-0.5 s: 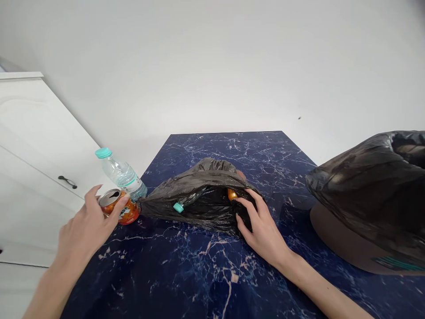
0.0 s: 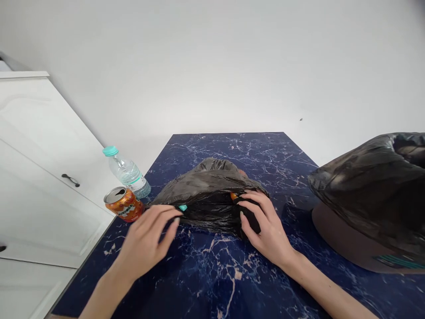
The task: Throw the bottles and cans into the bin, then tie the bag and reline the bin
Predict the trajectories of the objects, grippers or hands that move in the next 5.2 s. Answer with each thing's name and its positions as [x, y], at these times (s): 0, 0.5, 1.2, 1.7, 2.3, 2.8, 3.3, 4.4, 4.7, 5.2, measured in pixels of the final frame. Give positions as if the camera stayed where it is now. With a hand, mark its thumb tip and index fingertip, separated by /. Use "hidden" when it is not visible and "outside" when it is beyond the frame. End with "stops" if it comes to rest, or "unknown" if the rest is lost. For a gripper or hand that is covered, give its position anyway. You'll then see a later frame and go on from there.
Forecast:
orange soda can: [234, 196] [234, 196] [253, 190] [248, 209] [118, 240] [95, 234] hidden [106, 233] stops
clear water bottle with teal cap: [189, 204] [189, 204] [189, 204] [189, 204] [189, 204] [189, 204] [189, 204] [204, 205] [251, 248] [154, 184]
loose black plastic bag: [209, 197] [209, 190] [216, 185] [220, 184] [222, 194] [222, 194] [219, 198] [225, 198] [225, 203] [221, 229]
left hand: [173, 223]/[180, 215] [234, 200]/[245, 188] [242, 201]/[258, 188] [242, 227]/[254, 192] [134, 244]/[118, 229] [111, 229]/[92, 226] unknown
right hand: [243, 215]/[237, 203] [253, 205]/[250, 190] [259, 201]/[259, 185] [272, 196]/[271, 186] [269, 199]/[268, 189] [268, 200]/[268, 191] [251, 215]/[251, 205] [206, 203]/[187, 200] [257, 264]/[233, 239] [146, 185]/[153, 164]

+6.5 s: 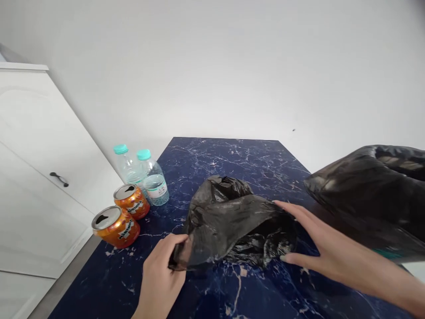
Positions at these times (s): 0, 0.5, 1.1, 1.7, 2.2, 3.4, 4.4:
loose black plastic bag: [234, 226] [257, 279] [261, 282] [282, 289] [245, 265] [256, 277] [235, 235]
left hand: [179, 248]/[189, 241] [209, 298]/[201, 283] [205, 214]/[199, 205] [229, 266]/[236, 229] [214, 230]/[208, 204] [178, 279]/[190, 258] [220, 242]/[221, 217]
right hand: [281, 247]/[273, 201] [325, 234]/[313, 222] [347, 258]/[337, 232] outside/[276, 281] [253, 264]/[242, 231] [303, 290]/[278, 282] [239, 233]/[239, 209]

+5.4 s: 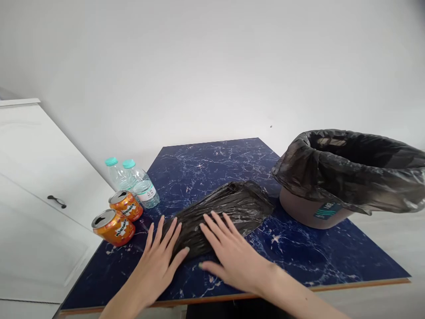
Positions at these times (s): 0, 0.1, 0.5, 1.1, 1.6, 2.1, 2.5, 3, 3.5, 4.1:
loose black plastic bag: [222, 215] [223, 215] [220, 230] [228, 230] [235, 249] [221, 242] [218, 250] [209, 215] [210, 220] [225, 204]
left hand: [183, 251]/[183, 223] [185, 259]/[186, 232] [197, 288]/[207, 252] [196, 232]/[198, 226] [202, 236]/[212, 225] [217, 283]/[231, 266] [201, 240]/[206, 247] [194, 215]/[194, 200] [205, 243]/[207, 213] [186, 241]/[186, 217]
right hand: [200, 264]/[199, 225] [196, 288]/[195, 233] outside/[199, 245] [238, 309]/[224, 271] [263, 318]/[251, 279] unknown

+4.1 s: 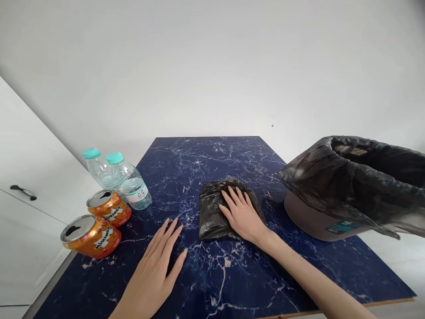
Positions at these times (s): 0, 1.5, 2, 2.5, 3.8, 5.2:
loose black plastic bag: [227, 209] [264, 165] stops
right hand: [218, 209]/[219, 193] [244, 182]/[253, 178] [230, 185]/[231, 177] [227, 191]/[223, 185] [227, 193]/[222, 185] [228, 196]/[223, 187]

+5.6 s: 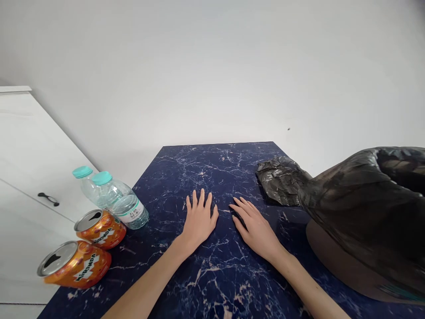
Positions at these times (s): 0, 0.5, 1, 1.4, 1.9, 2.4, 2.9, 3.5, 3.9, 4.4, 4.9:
right hand: [233, 218]/[228, 206] [234, 217]/[228, 206] [233, 218]/[228, 206] [234, 218]/[228, 206] [234, 218]/[228, 207] [234, 218]/[228, 206] [234, 218]/[228, 207] [234, 218]/[228, 207] [234, 218]/[228, 207] [234, 221]/[229, 207] [424, 279]/[393, 226]

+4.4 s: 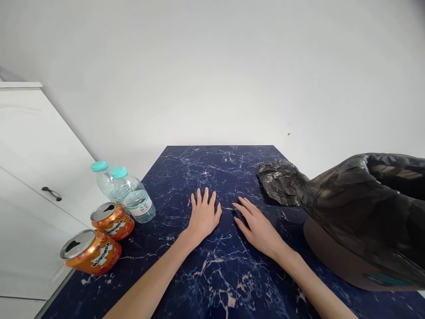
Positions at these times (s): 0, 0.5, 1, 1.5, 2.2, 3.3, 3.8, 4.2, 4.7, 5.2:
clear water bottle with teal cap: [135, 197] [135, 197] [135, 197] [135, 197] [135, 197] [135, 197] [137, 197] [173, 187] [218, 174] [222, 184]
small bin with black liner: [369, 222] [369, 222] [402, 230] [252, 215] [237, 203] stops
left hand: [218, 204]/[214, 193] [218, 205]/[215, 193] [218, 218]/[218, 204] [196, 202]/[198, 193] [183, 207]/[192, 204] [115, 177]/[103, 156] [126, 179]/[125, 161] unknown
right hand: [237, 217]/[232, 204] [393, 246]/[371, 206] outside [282, 241]/[296, 247] [288, 114]/[256, 130] [277, 157]/[263, 139] [278, 154]/[263, 140] [278, 139]/[257, 142] [271, 145]/[250, 146] [271, 143]/[249, 141]

